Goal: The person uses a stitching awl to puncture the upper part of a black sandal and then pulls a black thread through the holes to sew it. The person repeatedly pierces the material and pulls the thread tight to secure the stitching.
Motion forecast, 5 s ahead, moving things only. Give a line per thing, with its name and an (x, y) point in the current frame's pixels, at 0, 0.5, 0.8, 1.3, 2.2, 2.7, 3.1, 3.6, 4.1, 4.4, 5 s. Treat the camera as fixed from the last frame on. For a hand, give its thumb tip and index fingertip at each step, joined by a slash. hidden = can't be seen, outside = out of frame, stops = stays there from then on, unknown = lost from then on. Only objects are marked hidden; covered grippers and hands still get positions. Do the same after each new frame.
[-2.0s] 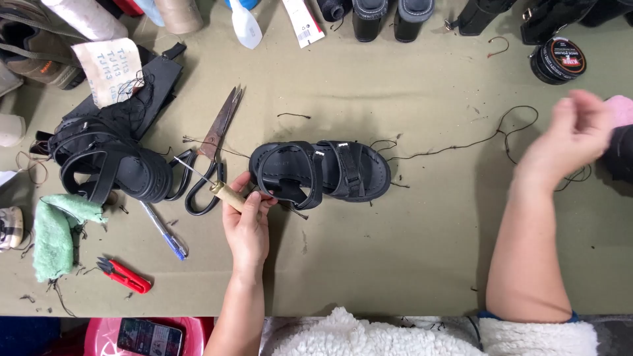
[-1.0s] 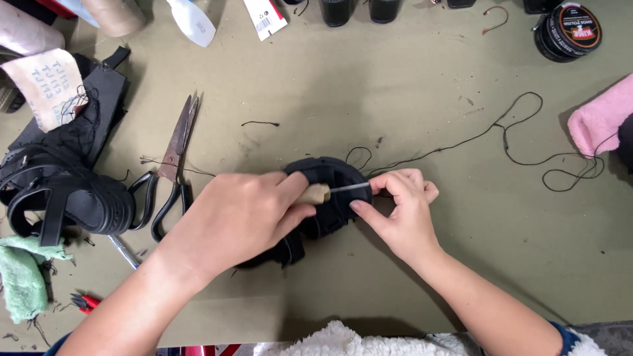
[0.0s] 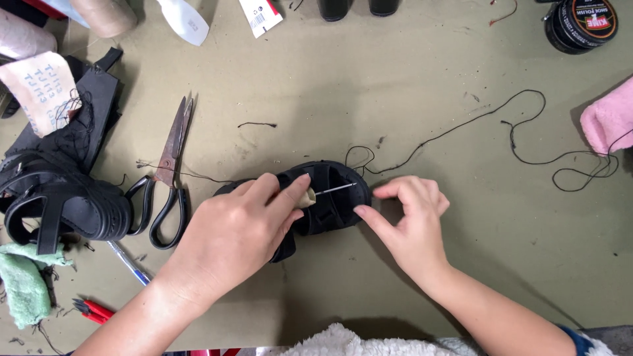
black strap sandal: (302, 203) (293, 194) (308, 201) (295, 189) (284, 219) (277, 232) (280, 228) (293, 198) stops
wooden-handled stitching awl: (308, 198) (307, 206) (314, 185) (309, 199) (283, 259) (281, 270) (281, 267) (315, 210) (313, 208) (321, 203) (320, 205)
left hand: (297, 209)/(302, 177) (294, 219)/(303, 191) (298, 200)/(308, 165) (292, 211)/(303, 184) (274, 255)/(257, 253) (272, 265)/(254, 264) (274, 261)/(254, 265) (301, 222)/(313, 196) (296, 214)/(310, 198) (298, 207)/(317, 192) (304, 218)/(315, 191)
right hand: (359, 210)/(375, 202) (369, 216)/(366, 208) (370, 215)/(365, 209) (370, 213)/(364, 208) (346, 260)/(363, 222) (345, 272)/(357, 238) (346, 268)/(358, 233) (353, 223)/(364, 197) (351, 225)/(373, 226) (351, 225)/(375, 228) (369, 225)/(375, 216)

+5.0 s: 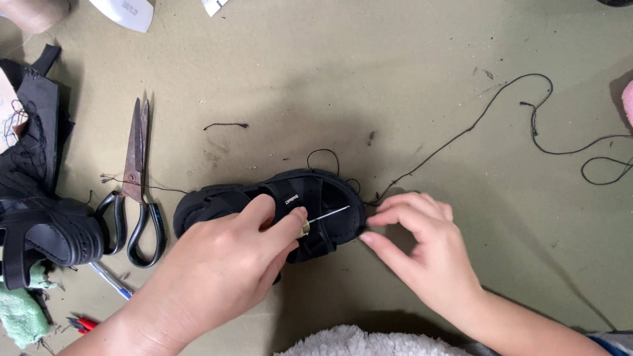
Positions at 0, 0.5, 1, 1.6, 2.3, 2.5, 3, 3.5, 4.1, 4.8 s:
black strap sandal: (273, 213) (270, 215) (272, 208) (274, 206) (275, 206) (279, 205) (282, 222) (279, 217) (281, 221) (285, 210)
wooden-handled stitching awl: (303, 227) (318, 220) (324, 218) (326, 216) (321, 214) (308, 217) (299, 239) (302, 233) (303, 230) (306, 225)
left hand: (285, 243)/(296, 211) (284, 242)/(313, 210) (298, 238)/(319, 206) (297, 232)/(323, 204) (298, 226)/(321, 201) (300, 231)/(307, 202) (296, 259)/(286, 234) (297, 244)/(290, 227) (292, 244)/(276, 234) (297, 241)/(281, 231)
right hand: (364, 240)/(372, 229) (371, 264)/(365, 216) (375, 253)/(365, 215) (370, 258)/(364, 213) (364, 267)/(360, 214) (358, 276)/(362, 211) (342, 231)/(347, 228) (348, 220)/(350, 231) (358, 230)/(363, 213) (362, 218)/(366, 205)

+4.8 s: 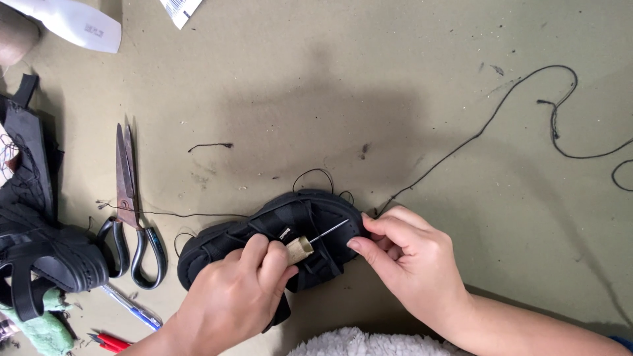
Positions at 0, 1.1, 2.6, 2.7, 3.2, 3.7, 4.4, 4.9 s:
black strap sandal: (272, 239) (271, 254) (272, 251) (271, 250) (275, 248) (275, 246) stops
wooden-handled stitching awl: (299, 249) (294, 258) (299, 250) (301, 251) (304, 248) (309, 245) (315, 239) (318, 236)
left hand: (290, 267)/(272, 257) (285, 278)/(270, 258) (289, 268)/(267, 274) (290, 268)/(267, 274) (296, 267)/(272, 271) (302, 266)/(276, 274) (304, 259)/(284, 264) (307, 255)/(287, 262)
right hand: (355, 243)/(360, 227) (354, 243)/(362, 240) (357, 241)/(365, 239) (357, 241)/(365, 239) (360, 238)/(365, 234) (358, 235)/(366, 232) (358, 231)/(364, 226) (358, 231)/(364, 227)

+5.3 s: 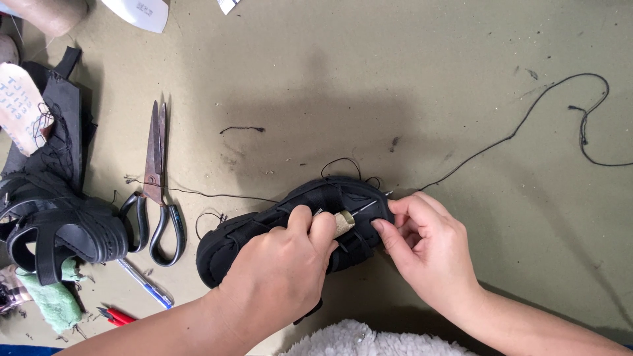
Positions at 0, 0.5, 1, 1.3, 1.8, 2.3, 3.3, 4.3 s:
black strap sandal: (295, 229) (304, 243) (311, 245) (310, 241) (304, 254) (290, 264) (273, 294) (288, 281)
wooden-handled stitching awl: (342, 222) (329, 247) (338, 237) (343, 229) (330, 245) (293, 272) (298, 285) (311, 269)
long black thread: (512, 135) (512, 135) (512, 135) (512, 135) (512, 135) (512, 135) (492, 131) (440, 164)
left hand: (332, 239)/(312, 241) (319, 276)/(300, 254) (325, 260)/(299, 265) (330, 252)/(305, 258) (320, 266)/(298, 270) (280, 302)/(270, 280) (280, 305)/(261, 303) (297, 297)/(284, 285)
right hand: (380, 222)/(386, 218) (376, 239)/(385, 235) (379, 232)/(389, 221) (382, 230)/(389, 219) (425, 215)/(406, 203) (343, 225)/(345, 164) (593, 153)/(579, 82) (488, 160)/(472, 180)

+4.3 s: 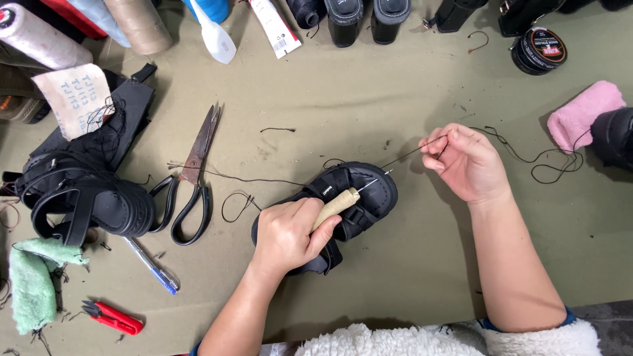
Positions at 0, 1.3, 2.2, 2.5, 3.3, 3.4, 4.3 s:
black strap sandal: (326, 211) (326, 211) (325, 208) (323, 207) (331, 200) (344, 197) (337, 184)
wooden-handled stitching awl: (344, 200) (345, 199) (336, 194) (329, 193) (340, 181) (348, 179) (338, 177)
long black thread: (420, 147) (463, 136) (464, 135) (465, 138) (478, 144) (480, 161) (480, 161)
left hand: (335, 218)/(320, 219) (334, 219)/(320, 218) (323, 214)/(313, 214) (315, 209)/(310, 213) (319, 194)/(327, 209) (327, 192)/(336, 207) (326, 201)/(341, 215)
right hand: (449, 132)/(442, 145) (396, 170)/(394, 160) (388, 170)/(383, 164) (388, 174)/(384, 169) (398, 154)/(388, 143) (391, 156)/(394, 132) (365, 129)/(371, 113)

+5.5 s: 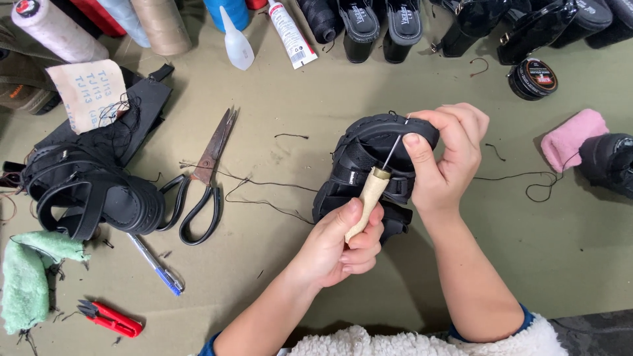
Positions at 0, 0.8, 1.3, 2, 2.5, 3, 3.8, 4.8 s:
black strap sandal: (368, 178) (375, 174) (373, 175) (374, 178) (377, 169) (378, 168) (383, 176) (384, 175)
wooden-handled stitching awl: (376, 182) (380, 182) (377, 184) (377, 189) (376, 197) (373, 199) (368, 202) (374, 200)
long black thread: (494, 178) (494, 178) (494, 178) (494, 178) (494, 178) (494, 178) (494, 178) (511, 170)
left hand: (357, 198)/(377, 220) (361, 198)/(376, 225) (364, 202)/(375, 227) (350, 203)/(369, 231) (367, 213)/(376, 237) (364, 216)/(374, 241) (359, 220)/(374, 243) (368, 218)/(372, 238)
right hand: (408, 131)/(411, 119) (418, 126)/(412, 117) (415, 127)/(409, 119) (414, 130)/(410, 120) (420, 121)/(419, 114) (423, 120)/(436, 95) (419, 138)/(429, 111) (427, 126)/(429, 127)

